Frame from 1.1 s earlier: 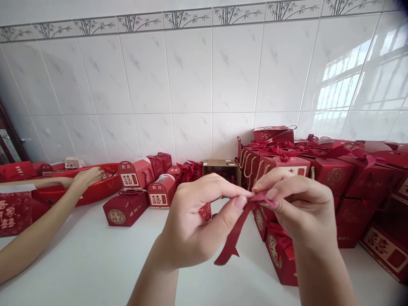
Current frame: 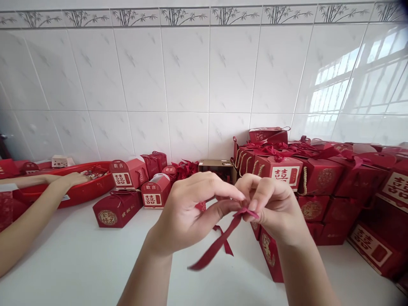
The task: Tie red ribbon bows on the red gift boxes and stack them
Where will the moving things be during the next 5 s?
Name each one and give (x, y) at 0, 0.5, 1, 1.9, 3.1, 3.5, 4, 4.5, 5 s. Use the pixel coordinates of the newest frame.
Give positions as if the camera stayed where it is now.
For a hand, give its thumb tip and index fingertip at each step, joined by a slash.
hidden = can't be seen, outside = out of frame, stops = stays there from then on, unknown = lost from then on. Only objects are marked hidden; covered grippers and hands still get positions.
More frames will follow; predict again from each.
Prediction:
short red ribbon handle with gold pins: (228, 231) (228, 220) (240, 227) (245, 185) (248, 171) (197, 180) (214, 210) (217, 202) (227, 218)
triangular red patterned gift bag: (201, 207) (201, 207) (201, 207) (237, 199) (253, 188) (230, 213) (245, 214) (251, 212) (249, 200)
left hand: (237, 202)/(247, 207) (234, 187)/(236, 187) unknown
right hand: (245, 218)/(257, 215) (244, 200)/(256, 199) (264, 205)/(279, 196) (240, 186)/(245, 186) (263, 167)/(277, 174) (230, 209)/(245, 203) (236, 223)/(250, 218) (241, 219)/(255, 214) (246, 215)/(262, 214)

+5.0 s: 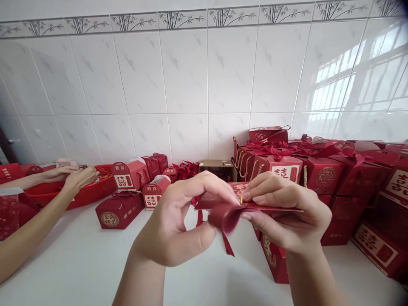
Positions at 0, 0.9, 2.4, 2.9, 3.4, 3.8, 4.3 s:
short red ribbon handle with gold pins: (223, 218) (228, 213) (313, 53) (301, 105) (307, 108) stops
triangular red patterned gift bag: (245, 201) (246, 202) (325, 81) (300, 125) (303, 127) stops
long red ribbon: (200, 218) (200, 218) (200, 218) (200, 218) (200, 218) (200, 218) (190, 228)
short curled dark red ribbon: (227, 243) (227, 243) (227, 243) (227, 243) (227, 243) (227, 243) (240, 216)
left hand: (229, 220)/(241, 206) (232, 205)/(244, 205) unknown
right hand: (242, 216)/(257, 214) (242, 204)/(248, 201) (325, 102)/(346, 90) (310, 115)/(309, 119) (283, 133)/(271, 133) (204, 260)/(205, 237) (222, 237)/(223, 227)

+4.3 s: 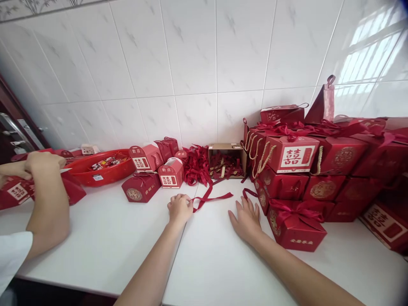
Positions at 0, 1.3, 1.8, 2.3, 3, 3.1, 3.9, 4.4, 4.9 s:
long red ribbon: (205, 197) (223, 249) (222, 252) (219, 245) (226, 247) (227, 253) (229, 256) stops
red double-happiness gift box with rounded flaps: (171, 173) (171, 173) (189, 188) (217, 210) (217, 207) (217, 209) (220, 211) stops
right hand: (230, 210)/(231, 203) (241, 204)/(240, 206) (231, 210)/(233, 219) (245, 219)/(239, 217) (240, 200)/(244, 214) (243, 197)/(246, 214) (238, 205)/(245, 222) stops

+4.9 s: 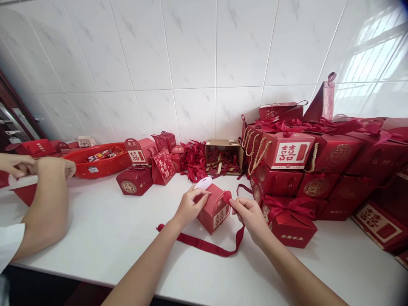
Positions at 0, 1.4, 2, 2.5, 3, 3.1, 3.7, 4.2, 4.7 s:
long red ribbon: (218, 250) (217, 251) (217, 253) (231, 247) (249, 239) (245, 238) (236, 225) (235, 223) (233, 222)
red double-happiness gift box with rounded flaps: (214, 208) (215, 209) (218, 217) stops
left hand: (207, 194)/(211, 195) (208, 196)/(213, 197) (213, 201)/(216, 204) (213, 202)/(218, 203) stops
right hand: (229, 199)/(236, 215) (230, 204)/(239, 220) (228, 203)/(233, 200) unknown

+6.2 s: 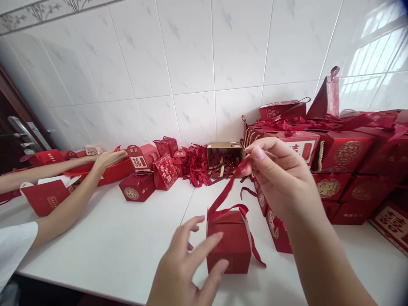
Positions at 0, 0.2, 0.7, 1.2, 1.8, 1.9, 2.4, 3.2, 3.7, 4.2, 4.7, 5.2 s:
long red ribbon: (226, 204) (224, 211) (196, 224) (182, 235) (225, 246) (225, 248) (215, 254) (206, 254) (194, 270) (204, 210) (197, 227) (208, 225)
red double-happiness gift box with rounded flaps: (228, 241) (228, 241) (224, 250) (218, 270) (232, 281) (229, 285) (215, 291) (206, 303) outside outside (201, 304) (209, 288)
left hand: (217, 256)/(217, 227) (210, 212)/(207, 198) (145, 207)/(158, 208) (124, 218)/(138, 215) (171, 201)/(188, 201) (175, 197)/(189, 196) (190, 191)/(195, 199) (162, 182)/(167, 178) (159, 184)/(167, 183) (203, 214)/(193, 194) (196, 207)/(196, 189) (164, 217)/(171, 199)
right hand: (252, 153)/(247, 157) (233, 174)/(220, 168) (243, 231)/(238, 226) (257, 222)/(259, 235) (296, 188)/(285, 190) (294, 184)/(285, 189) (263, 191)/(261, 182) (255, 185)/(257, 160) (235, 190)/(231, 172) (214, 210)/(211, 181) (226, 222)/(201, 226) (267, 215)/(256, 209)

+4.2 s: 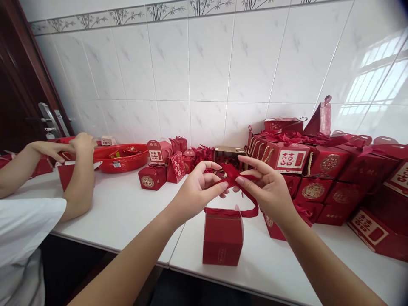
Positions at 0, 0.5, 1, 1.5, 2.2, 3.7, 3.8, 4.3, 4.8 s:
long red ribbon: (229, 180) (222, 193) (226, 197) (226, 215) (231, 213) (221, 218) (221, 218) (221, 215) (223, 218)
left hand: (229, 182)/(221, 172) (224, 179)/(221, 170) (196, 188)/(200, 177) (177, 219)/(185, 213) (211, 215)/(213, 195) (186, 224)/(179, 239) (180, 229)/(171, 241) (214, 162)/(212, 162) (213, 202)/(209, 195)
right hand: (237, 179)/(235, 164) (242, 191)/(225, 192) (267, 194)/(259, 189) (284, 231)/(279, 229) (284, 235)/(281, 235) (303, 243)/(306, 237) (307, 240)/(309, 234) (257, 144)/(259, 136) (250, 182)/(249, 172)

